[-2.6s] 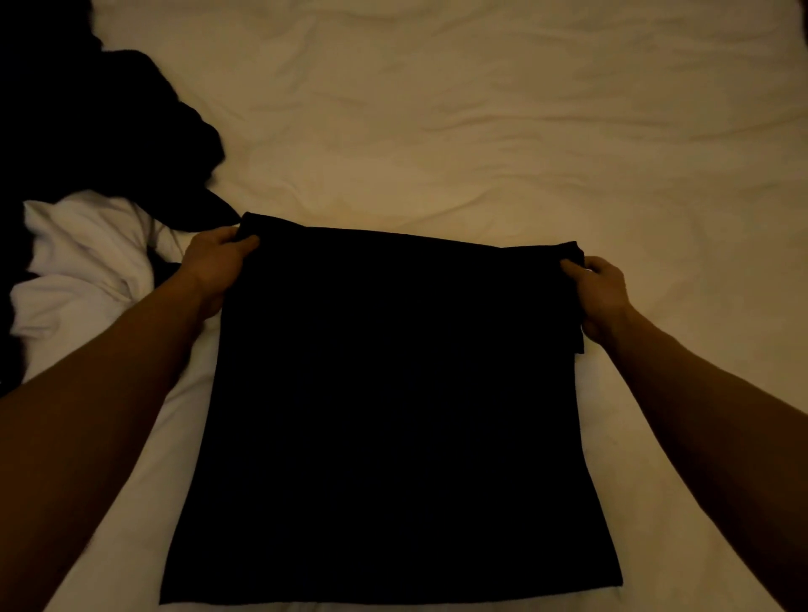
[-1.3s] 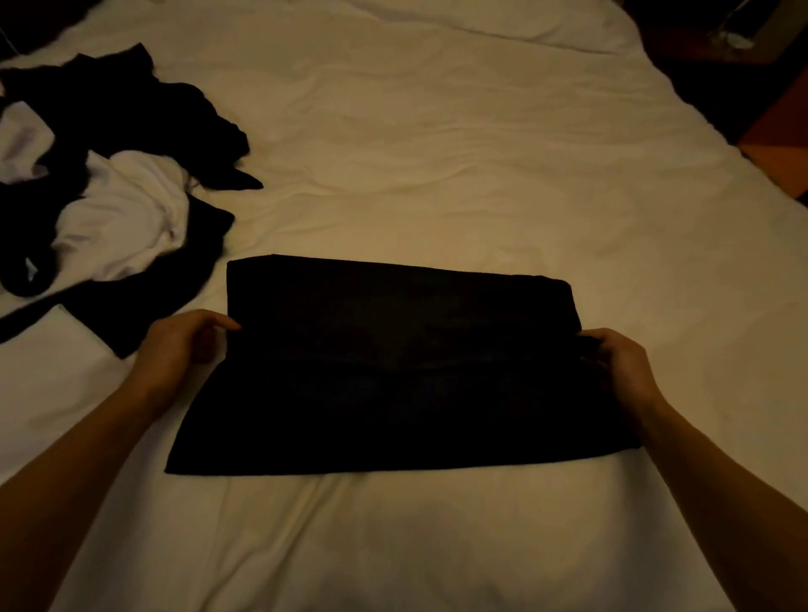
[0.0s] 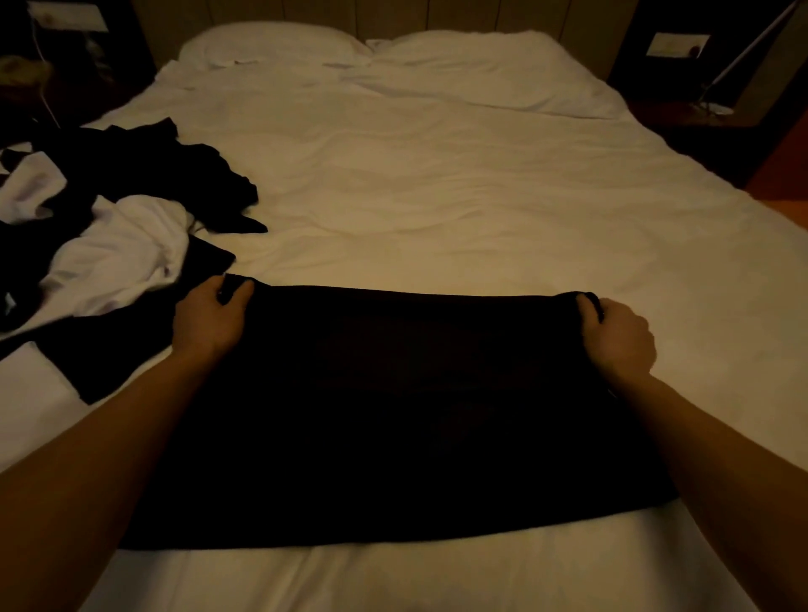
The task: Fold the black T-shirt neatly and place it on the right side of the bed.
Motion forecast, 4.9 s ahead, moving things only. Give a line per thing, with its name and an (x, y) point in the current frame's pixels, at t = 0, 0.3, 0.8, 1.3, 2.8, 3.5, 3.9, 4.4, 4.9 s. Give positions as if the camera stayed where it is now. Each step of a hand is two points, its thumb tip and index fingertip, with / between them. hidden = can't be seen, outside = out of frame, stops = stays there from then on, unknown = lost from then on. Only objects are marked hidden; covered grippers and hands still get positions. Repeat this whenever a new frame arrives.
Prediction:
black T-shirt: (407, 414) (406, 418) (409, 415) (412, 408) (420, 486) (416, 476) (398, 491) (217, 553) (198, 529)
left hand: (250, 280)/(239, 285) (240, 303)/(228, 318) (266, 314)/(269, 318) (221, 297)/(230, 283) (190, 421)/(198, 448) (447, 461)/(428, 410) (413, 475)/(422, 438) (158, 413)/(211, 433) (184, 454)/(172, 429)
right hand: (586, 296)/(585, 321) (577, 293)/(575, 315) (559, 307)/(561, 308) (615, 292)/(619, 290) (641, 439)/(649, 458) (671, 455)/(664, 478) (652, 404)/(649, 394) (181, 422)/(212, 385) (246, 470)/(260, 430)

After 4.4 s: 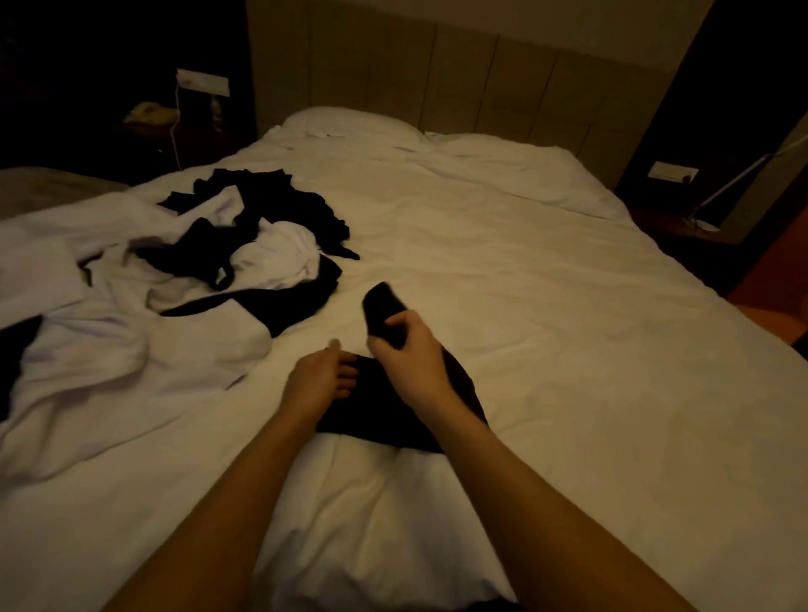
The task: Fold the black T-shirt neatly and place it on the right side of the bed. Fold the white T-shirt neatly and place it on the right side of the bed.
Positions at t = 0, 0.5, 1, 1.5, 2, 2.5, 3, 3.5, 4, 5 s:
black T-shirt: (398, 391) (379, 394) (387, 400) (389, 404) (470, 360) (625, 320) (654, 331) (644, 350) (660, 337) (660, 337)
left hand: (340, 339)/(359, 360) (335, 373)/(318, 363) (360, 344)/(350, 323) (342, 372)/(317, 388) (432, 327)/(432, 328) (593, 268)/(591, 271) (635, 294)/(633, 296) (624, 311)/(609, 320) (609, 254)/(598, 268) (115, 261)/(60, 249)
right hand: (370, 337)/(384, 324) (392, 373)/(393, 359) (433, 377)/(442, 352) (445, 399)/(456, 416) (546, 351)/(548, 352) (724, 295)/(720, 294) (724, 313)/(721, 313) (710, 333)/(711, 342) (653, 266)/(644, 271) (164, 250)/(169, 248)

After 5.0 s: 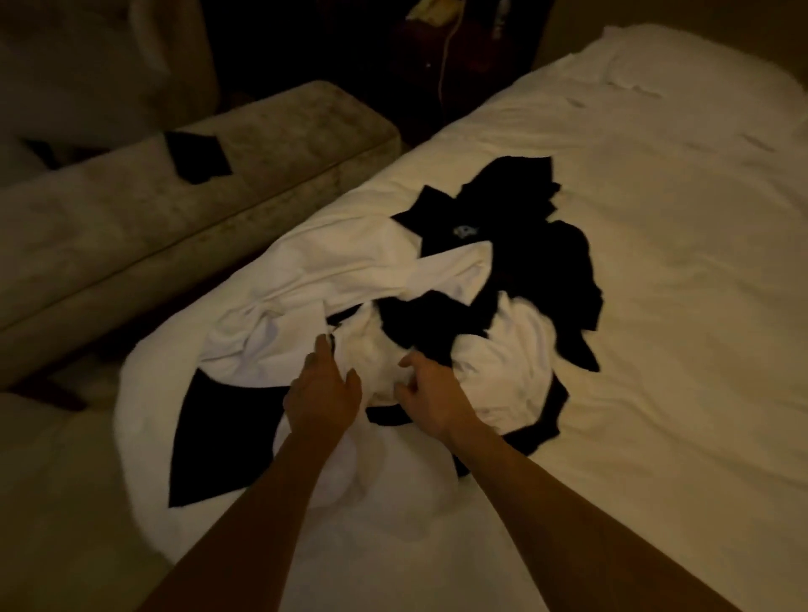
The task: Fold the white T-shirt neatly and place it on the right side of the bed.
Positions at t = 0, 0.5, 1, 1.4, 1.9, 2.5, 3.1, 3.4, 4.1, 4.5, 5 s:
white cartoon-print T-shirt: (328, 278) (317, 281) (321, 311) (418, 377) outside hidden hidden hidden outside hidden hidden
left hand: (352, 368)/(317, 335) (308, 355)/(294, 359) (325, 343)/(325, 379) (498, 441)/(431, 332) outside unknown
right hand: (395, 380)/(400, 362) (345, 390)/(354, 373) (327, 391)/(376, 334) (505, 353)/(489, 335) unknown

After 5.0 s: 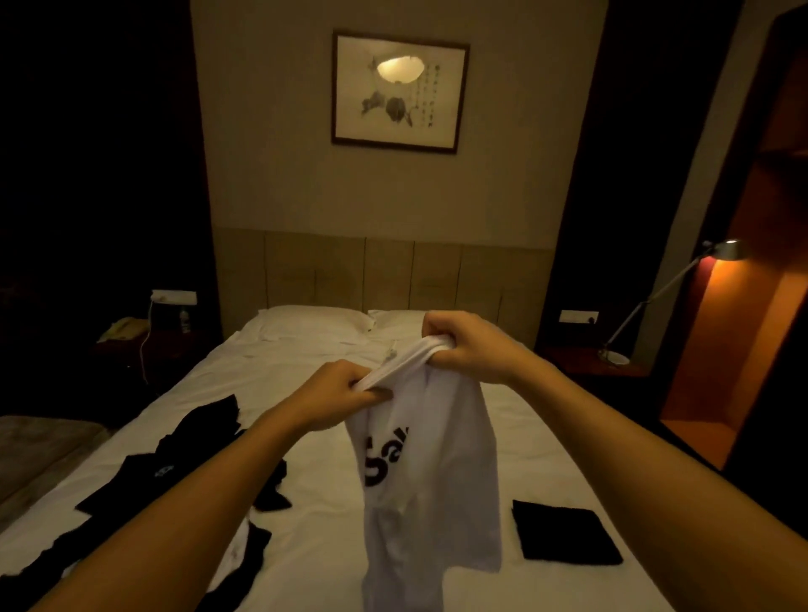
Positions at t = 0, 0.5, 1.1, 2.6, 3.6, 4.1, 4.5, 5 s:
white cartoon-print T-shirt: (423, 480) (391, 538) outside (357, 609) (335, 598) (339, 601) (333, 574) (335, 580)
left hand: (393, 393)/(378, 408) (345, 306)/(351, 302) (196, 224)/(217, 249) (345, 467)/(340, 475) (274, 512)/(264, 529) (260, 487)/(242, 502) (233, 482)/(226, 484) (308, 486)/(306, 491)
right hand: (423, 356)/(426, 349) (507, 296)/(525, 286) (486, 213)/(512, 222) (405, 484)/(419, 485) (305, 541)/(312, 547) (277, 541)/(289, 547) (223, 552)/(248, 529) (338, 514)/(338, 519)

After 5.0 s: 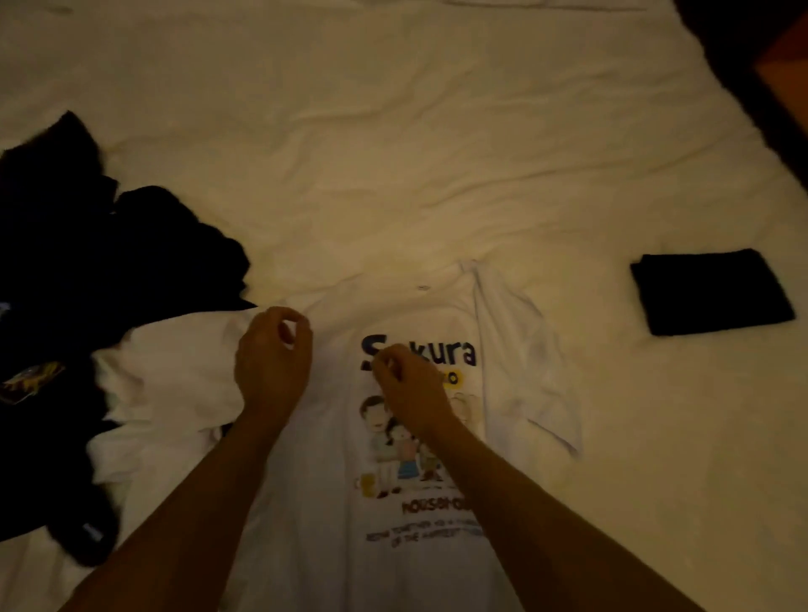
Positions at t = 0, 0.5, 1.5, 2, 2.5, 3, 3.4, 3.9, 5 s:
white cartoon-print T-shirt: (404, 469) (426, 460) (426, 466) (413, 476) (420, 476) (420, 476) (438, 509) (448, 521) (461, 564)
left hand: (301, 319)/(299, 326) (540, 349)/(530, 346) (555, 363)/(540, 375) (557, 398)/(549, 379) (530, 442)/(522, 428) outside outside outside outside
right hand: (375, 359)/(376, 359) (551, 376)/(576, 377) (630, 341)/(627, 340) (637, 362)/(640, 376) (664, 372)/(657, 395) (557, 604)/(572, 591) outside outside outside

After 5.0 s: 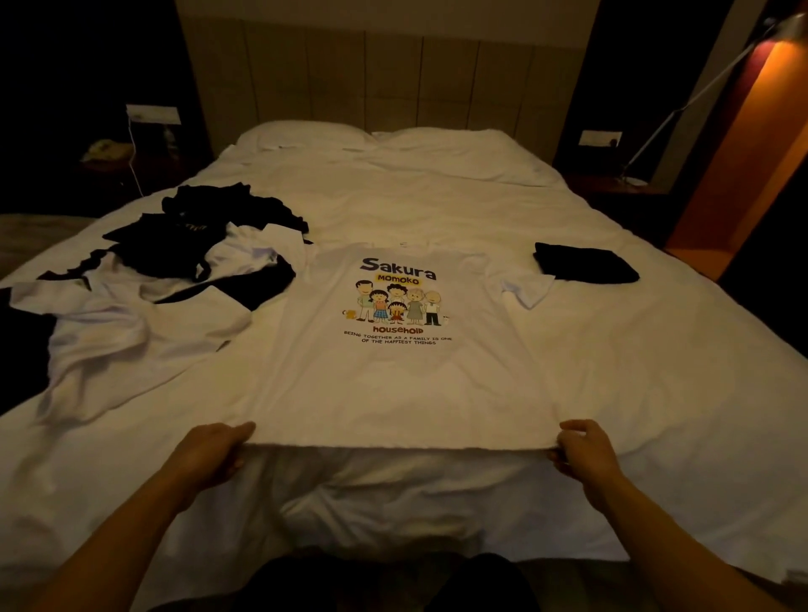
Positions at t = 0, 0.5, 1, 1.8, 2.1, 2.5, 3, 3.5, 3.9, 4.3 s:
white cartoon-print T-shirt: (399, 326) (397, 327) (397, 327) (380, 291) (378, 284) (375, 258) (400, 317) (400, 317) (400, 317) (417, 296)
left hand: (253, 421)/(243, 447) (252, 404)/(229, 429) (319, 296)/(318, 309) (275, 229)/(260, 241) (276, 238)/(273, 241) (328, 202)/(329, 201) (349, 245)/(347, 248) (454, 242)/(454, 248) (534, 267)/(533, 268) (550, 280)/(545, 281)
right hand: (563, 438)/(560, 431) (549, 412)/(565, 410) (423, 307)/(425, 311) (263, 276)/(278, 261) (263, 264)/(269, 252) (328, 235)/(321, 228) (371, 288)/(369, 297) (478, 264)/(475, 265) (530, 296)/(526, 304) (542, 303)/(543, 305)

